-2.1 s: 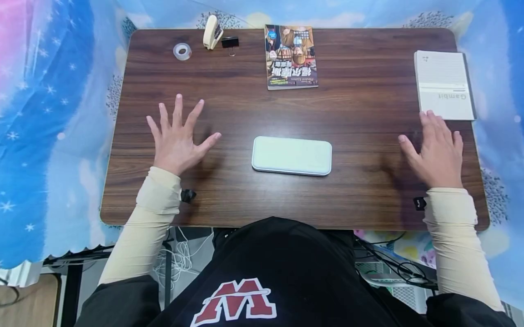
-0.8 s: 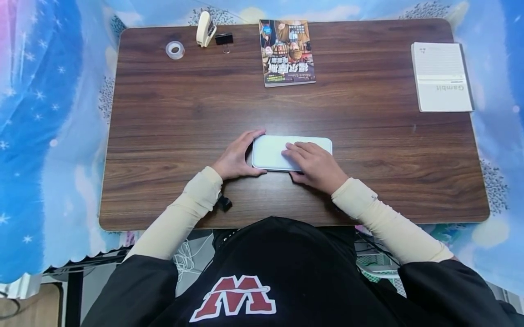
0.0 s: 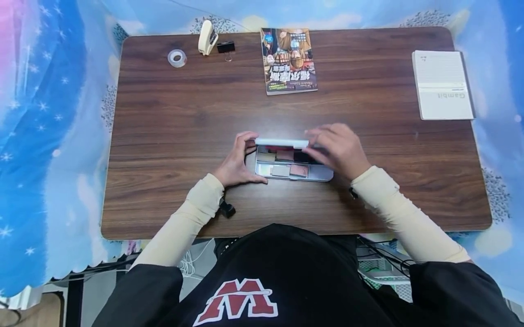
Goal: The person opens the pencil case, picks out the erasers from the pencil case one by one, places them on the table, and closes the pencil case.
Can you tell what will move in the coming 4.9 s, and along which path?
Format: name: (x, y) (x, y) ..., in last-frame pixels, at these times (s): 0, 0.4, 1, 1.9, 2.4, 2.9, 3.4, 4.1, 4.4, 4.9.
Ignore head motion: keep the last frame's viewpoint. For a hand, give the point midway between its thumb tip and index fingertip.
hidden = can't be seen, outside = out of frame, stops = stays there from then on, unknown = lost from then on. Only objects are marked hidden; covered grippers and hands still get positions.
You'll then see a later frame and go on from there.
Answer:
pale blue pencil case: (293, 158) (295, 147) stops
gray eraser: hidden (323, 157) (323, 157) (330, 147) (355, 99) stops
black eraser: (302, 157) (302, 157) (302, 157) (302, 157) (302, 157) (302, 157) (302, 157) (302, 155) (314, 146) (380, 100)
right hand: (300, 147) (308, 116) (320, 139) (327, 146) (348, 101) (348, 101) (324, 127) (301, 155) (316, 142) (374, 101)

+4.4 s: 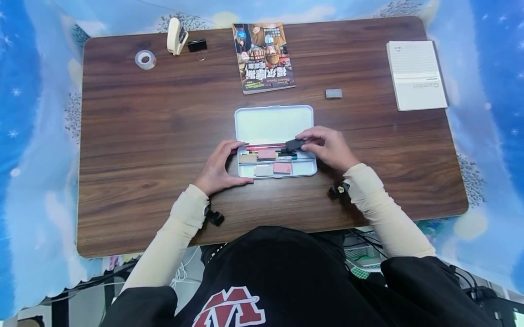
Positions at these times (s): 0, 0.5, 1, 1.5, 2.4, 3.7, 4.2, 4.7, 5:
black eraser: (295, 144) (357, 94) stops
pink eraser: (266, 154) (266, 154) (266, 154) (266, 154) (321, 122) (355, 105) stops
beige eraser: (248, 158) (248, 158) (248, 158) (248, 158) (248, 158) (248, 158) (247, 158) (292, 133) (347, 120)
right hand: (296, 140) (351, 95) (350, 95) (311, 118) (313, 125) (281, 138) (245, 159) (292, 133) (342, 121)

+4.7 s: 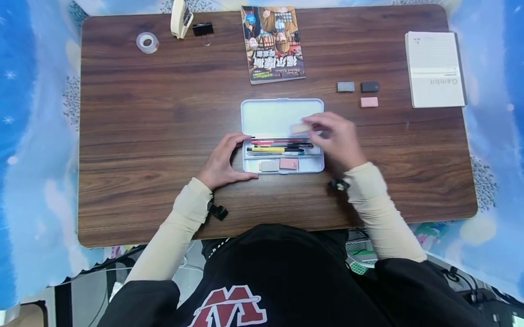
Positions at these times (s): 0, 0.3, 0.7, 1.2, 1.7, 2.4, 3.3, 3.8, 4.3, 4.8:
beige eraser: (300, 128) (359, 117) (369, 115) stops
pink eraser with a dark mark: (288, 163) (288, 163) (288, 163) (288, 163) (288, 163) (288, 163) (366, 128) stops
right hand: (301, 129) (353, 117) (366, 115) (365, 115) (340, 131) (286, 164) (360, 132) (364, 131) (344, 132) (273, 166)

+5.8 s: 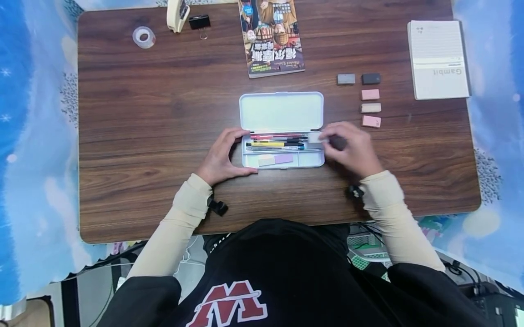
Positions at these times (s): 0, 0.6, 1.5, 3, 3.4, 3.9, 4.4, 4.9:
grayish white eraser: (317, 137) (374, 134) stops
small white eraser: (266, 161) (266, 161) (266, 161) (374, 146) stops
right hand: (315, 143) (368, 136) (306, 146) (368, 146) (368, 146) (335, 147) (281, 162) (280, 162)

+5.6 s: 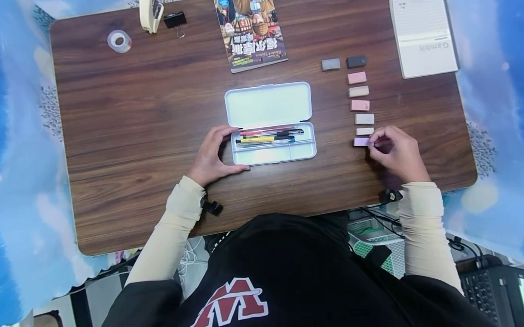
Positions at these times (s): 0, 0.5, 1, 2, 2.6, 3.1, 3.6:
pale blue pencil case: (270, 125) (270, 125) (270, 126) (272, 131) (273, 143) stops
left hand: (239, 150) (239, 150) (238, 150) (231, 148) (226, 141) (230, 142) unknown
right hand: (361, 145) (361, 145) (359, 139) (311, 96) (306, 153) (306, 155) unknown

